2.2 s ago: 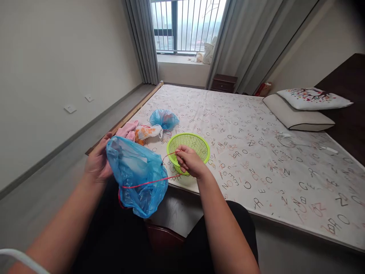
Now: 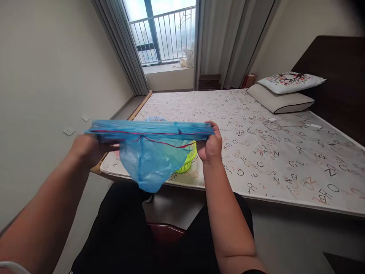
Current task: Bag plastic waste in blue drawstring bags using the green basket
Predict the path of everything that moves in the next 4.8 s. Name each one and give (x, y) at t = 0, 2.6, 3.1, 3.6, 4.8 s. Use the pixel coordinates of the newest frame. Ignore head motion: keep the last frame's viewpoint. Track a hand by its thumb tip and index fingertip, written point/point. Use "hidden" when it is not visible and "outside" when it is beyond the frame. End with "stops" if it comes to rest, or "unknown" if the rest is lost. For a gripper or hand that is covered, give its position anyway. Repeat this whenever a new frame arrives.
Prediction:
empty blue drawstring bag: (152, 149) (178, 146) (186, 152) (177, 146) (175, 155)
left hand: (105, 126)/(113, 125) (155, 141)/(154, 141) (179, 144)/(179, 147) (155, 138)/(156, 136) (160, 147)/(161, 143)
right hand: (204, 128)/(208, 123) (204, 143)/(205, 141) (203, 144)/(202, 143) (210, 145)/(208, 143) (194, 148)/(195, 145)

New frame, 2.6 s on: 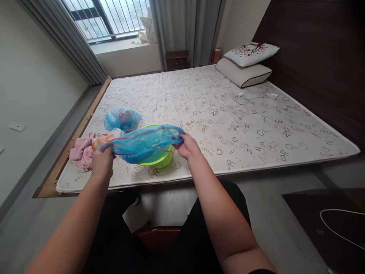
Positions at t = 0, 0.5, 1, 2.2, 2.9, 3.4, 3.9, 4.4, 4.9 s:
empty blue drawstring bag: (147, 144) (160, 147) (147, 143) (148, 153) (149, 164) (153, 162) (150, 153) (151, 153) (147, 157)
green plastic basket: (155, 155) (155, 155) (155, 155) (155, 155) (150, 166) (154, 161) (151, 152) (152, 152) (148, 156)
left hand: (115, 145)/(115, 143) (151, 139)/(151, 144) (116, 139)/(116, 136) (127, 149)/(129, 143) (131, 150)/(132, 153) (139, 161)/(138, 160) (125, 152)/(124, 147) (151, 161)/(150, 164) (150, 173)/(153, 163)
right hand: (177, 133)/(179, 130) (177, 134)/(176, 133) (185, 134)/(183, 132) (168, 141)/(169, 137) (167, 138)/(168, 139) (172, 137)/(171, 139) (169, 141)/(169, 141) (170, 146)/(167, 138) (164, 147)/(158, 140)

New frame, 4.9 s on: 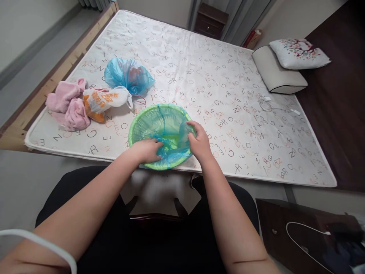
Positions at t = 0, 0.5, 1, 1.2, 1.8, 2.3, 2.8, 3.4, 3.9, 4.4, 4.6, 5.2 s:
empty blue drawstring bag: (163, 138) (161, 138) (160, 139) (160, 138) (172, 133) stops
green plastic basket: (162, 137) (160, 137) (159, 138) (159, 137) (172, 132) stops
left hand: (162, 158)/(164, 146) (164, 156)/(162, 149) (161, 155)/(160, 148) (163, 149)/(161, 144) (144, 116)/(132, 99) (153, 123)/(146, 108) (152, 124)/(147, 111) stops
right hand: (191, 134)/(186, 123) (190, 133)/(183, 122) (189, 129)/(183, 123) (188, 129)/(183, 123) (198, 126)/(206, 115) (188, 129)/(199, 117) (187, 130)/(197, 119) (188, 132)/(196, 121) (189, 132)/(195, 122) (189, 132)/(194, 123) stops

